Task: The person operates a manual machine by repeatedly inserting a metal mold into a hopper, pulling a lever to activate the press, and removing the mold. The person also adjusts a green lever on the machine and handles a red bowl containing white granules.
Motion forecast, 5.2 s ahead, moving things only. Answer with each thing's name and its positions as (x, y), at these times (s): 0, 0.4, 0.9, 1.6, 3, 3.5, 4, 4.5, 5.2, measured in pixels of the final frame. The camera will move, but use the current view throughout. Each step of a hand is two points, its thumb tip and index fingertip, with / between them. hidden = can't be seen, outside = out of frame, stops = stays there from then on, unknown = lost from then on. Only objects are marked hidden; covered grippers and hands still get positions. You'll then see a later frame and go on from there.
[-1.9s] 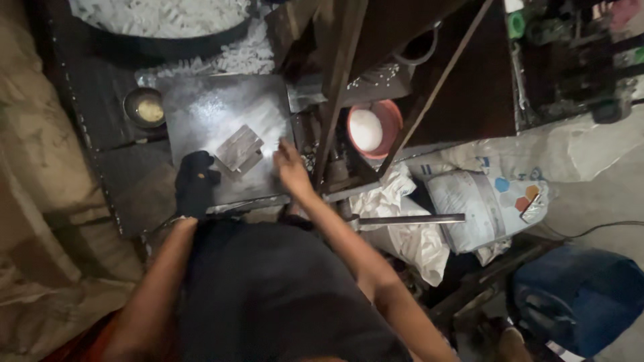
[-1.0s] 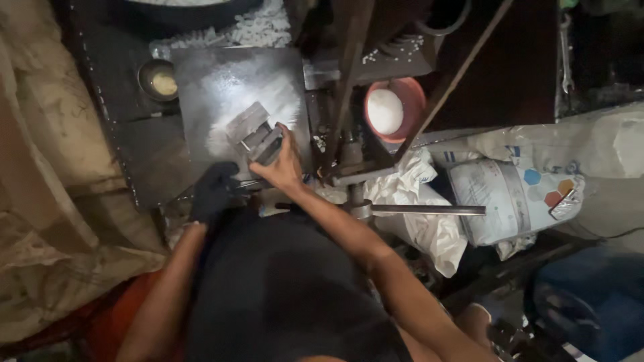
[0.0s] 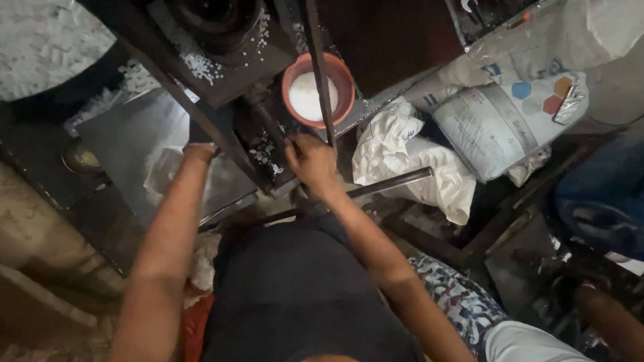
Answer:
steel mold block with guide pins: (164, 173) (167, 172) (167, 174) (198, 163) (172, 174) (170, 178) (160, 178) stops
left hand: (231, 105)/(229, 95) (176, 154)/(170, 134) (174, 177)/(163, 155) (210, 174)/(192, 132) (147, 167)/(143, 164) (141, 196)/(132, 186) (182, 196)/(132, 177) (185, 194)/(166, 195) (226, 110)/(218, 95)
right hand: (288, 142)/(290, 136) (281, 142)/(281, 136) (284, 135)/(290, 134) (281, 137)/(286, 135) (212, 179)/(211, 180) (211, 158)/(207, 160) (184, 161)/(138, 150) (165, 178)/(145, 166) (277, 147)/(281, 144)

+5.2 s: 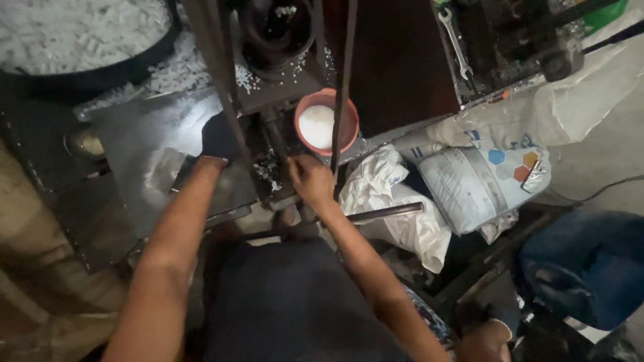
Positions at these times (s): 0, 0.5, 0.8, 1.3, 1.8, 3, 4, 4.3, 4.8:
steel mold block with guide pins: (173, 171) (173, 171) (164, 167) (179, 164) (222, 106) hidden hidden (245, 120) (245, 120)
flat steel mold half: hidden (209, 168) (209, 176) (190, 170) (230, 109) hidden hidden hidden hidden
steel clamp crossbar handle: (324, 223) (324, 223) (324, 223) (324, 223) (324, 223) (324, 223) (304, 226) stops
left hand: (244, 119)/(239, 105) (210, 184)/(200, 172) (149, 196)/(137, 187) (193, 186)/(163, 169) (226, 126)/(203, 97) (215, 161)/(217, 155) (213, 200)/(216, 191) (244, 238)/(247, 228) (228, 259)/(222, 255)
right hand: (290, 160)/(293, 157) (240, 195)/(236, 182) (197, 176)/(215, 154) (224, 188)/(222, 182) (290, 155)/(294, 153) (315, 199)/(318, 197) (310, 225)/(318, 230) (390, 187)/(373, 182) (400, 150)/(401, 169)

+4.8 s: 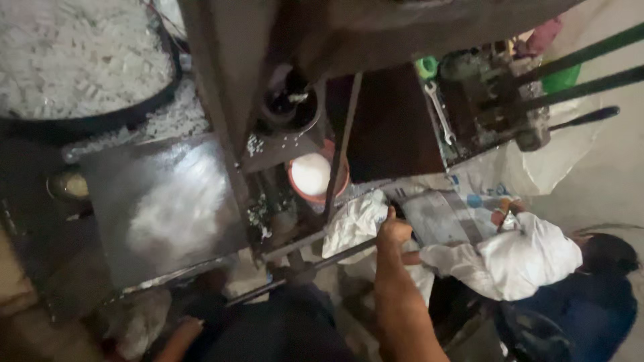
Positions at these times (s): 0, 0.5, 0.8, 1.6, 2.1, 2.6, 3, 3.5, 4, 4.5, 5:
steel clamp crossbar handle: (300, 274) (316, 285) stops
black-handled control lever: (586, 118) (586, 118) (586, 118) (557, 105) (558, 104) (560, 107) (566, 110) (561, 110) (573, 112) (565, 150) (567, 156)
left hand: (219, 314)/(212, 309) (278, 246)/(266, 232) (266, 223)/(273, 224) (272, 227)/(278, 235) (276, 231)/(282, 239) (277, 230)/(283, 238) (274, 230)/(282, 234) (275, 230)/(280, 230) (273, 230)/(279, 234) (262, 224)/(266, 224) (261, 224)/(268, 230)
right hand: (391, 202)/(392, 220) (409, 207)/(406, 213) (605, 154)/(618, 144) (575, 64)/(569, 74) (573, 61)/(572, 60) (575, 68)/(570, 65) (581, 73)/(580, 54) (572, 69)/(565, 74) (567, 71)/(569, 73) (573, 138)/(574, 149) (587, 142)/(581, 150)

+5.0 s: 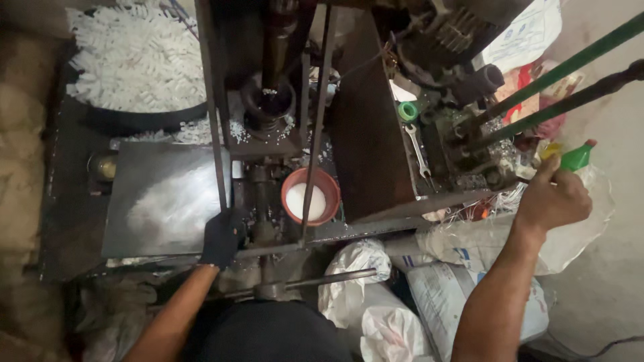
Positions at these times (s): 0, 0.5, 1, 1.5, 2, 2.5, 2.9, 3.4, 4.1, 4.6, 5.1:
black-handled control lever: (538, 185) (542, 182) (549, 161) (549, 161) (549, 161) (549, 161) (549, 161) (549, 161) (549, 161) (549, 161) (515, 136)
handful of white granules: hidden hidden hidden hidden (325, 196) (345, 133) (280, 89) (275, 95) (267, 105) stops
left hand: (238, 211)/(244, 220) (238, 210)/(245, 218) (244, 209)/(249, 211) (250, 211)/(252, 208) (245, 214)/(247, 213) (246, 216)/(249, 215) (252, 224)/(253, 225) (253, 219)/(252, 225) (246, 213)/(248, 213) (237, 212)/(242, 211) (229, 246)/(223, 237)
right hand: (552, 167)/(548, 176) (559, 162)/(552, 175) (314, 195)/(314, 190) (300, 202)/(297, 196) (325, 183)/(325, 189) (360, 112)/(353, 129) (322, 55)/(307, 60) (313, 47)/(299, 49) (310, 190)/(310, 188) (466, 194)/(465, 191) (516, 95)/(523, 103)

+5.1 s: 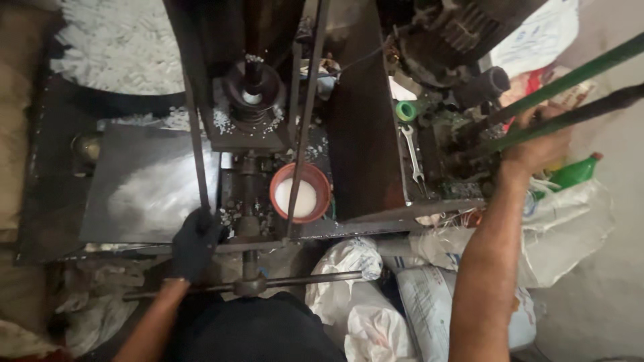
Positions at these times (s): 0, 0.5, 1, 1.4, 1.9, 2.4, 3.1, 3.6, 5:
steel mold block with guide pins: (226, 161) (226, 161) (226, 161) (226, 161) (226, 161) (226, 161) (187, 168) (155, 174) (141, 169)
flat steel mold half: hidden hidden hidden hidden hidden hidden hidden (159, 182) (184, 177)
steel clamp crossbar handle: (250, 286) (257, 280) (257, 284) (256, 271) (235, 279) (257, 276) stops
black-handled control lever: (523, 151) (562, 191) stops
left hand: (212, 227)/(208, 217) (177, 285)/(173, 284) (190, 283)/(193, 269) (190, 276)/(186, 274) (154, 204)/(166, 204) (194, 185)/(197, 192) (227, 151)/(221, 128) (148, 186)/(131, 168) (185, 188)/(183, 173)
right hand: (529, 106)/(536, 116) (552, 211)/(565, 205) (384, 265)/(374, 280) (352, 274)/(329, 285) (122, 257)/(126, 258) (258, 171)/(256, 179) (271, 167)/(271, 160) (192, 210)/(192, 206) (139, 201)/(143, 204)

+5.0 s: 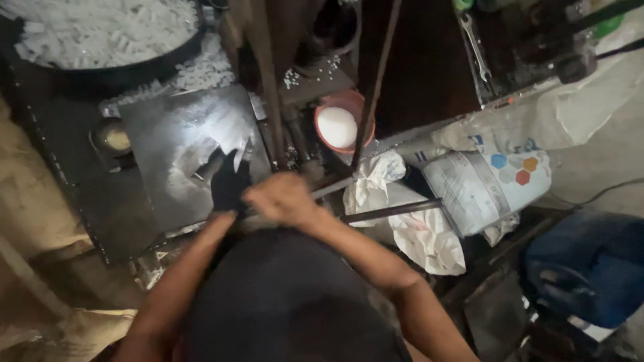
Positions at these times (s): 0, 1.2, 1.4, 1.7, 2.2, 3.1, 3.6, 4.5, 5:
steel mold block with guide pins: (197, 161) (203, 161) (205, 161) (230, 172) (242, 164) (244, 154) (245, 160) (204, 171) (205, 166)
left hand: (249, 164)/(237, 150) (218, 189)/(192, 132) (225, 181)/(200, 142) (219, 154)/(231, 156) (256, 180)/(243, 126) (250, 171)/(234, 125) (246, 175)/(243, 140) (183, 150)/(185, 149) (189, 148)/(190, 148)
right hand: (250, 199)/(253, 200) (316, 149)/(321, 155) (316, 150)/(323, 157) (317, 151)/(322, 157) (318, 152)/(322, 155) (320, 150)/(325, 151) (320, 152)/(326, 155) (212, 173)/(216, 179) (226, 175)/(225, 181)

